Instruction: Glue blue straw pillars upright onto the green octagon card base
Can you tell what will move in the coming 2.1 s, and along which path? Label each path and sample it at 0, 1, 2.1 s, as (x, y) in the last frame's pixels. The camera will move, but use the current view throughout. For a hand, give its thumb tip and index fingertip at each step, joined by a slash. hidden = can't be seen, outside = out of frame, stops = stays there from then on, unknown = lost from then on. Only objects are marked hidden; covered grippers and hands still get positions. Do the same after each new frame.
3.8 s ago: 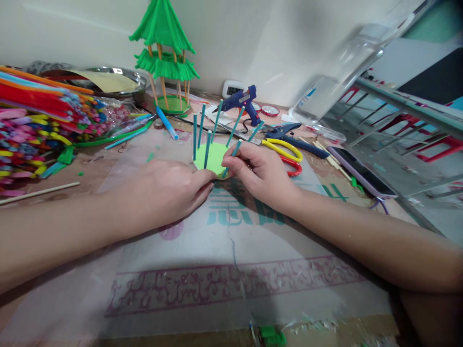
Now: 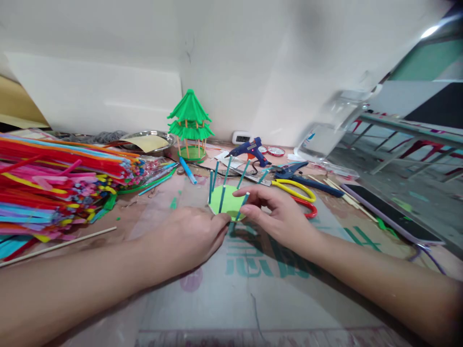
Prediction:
right hand: (239, 207)/(234, 200) (236, 210)/(236, 209) (235, 209)/(242, 219)

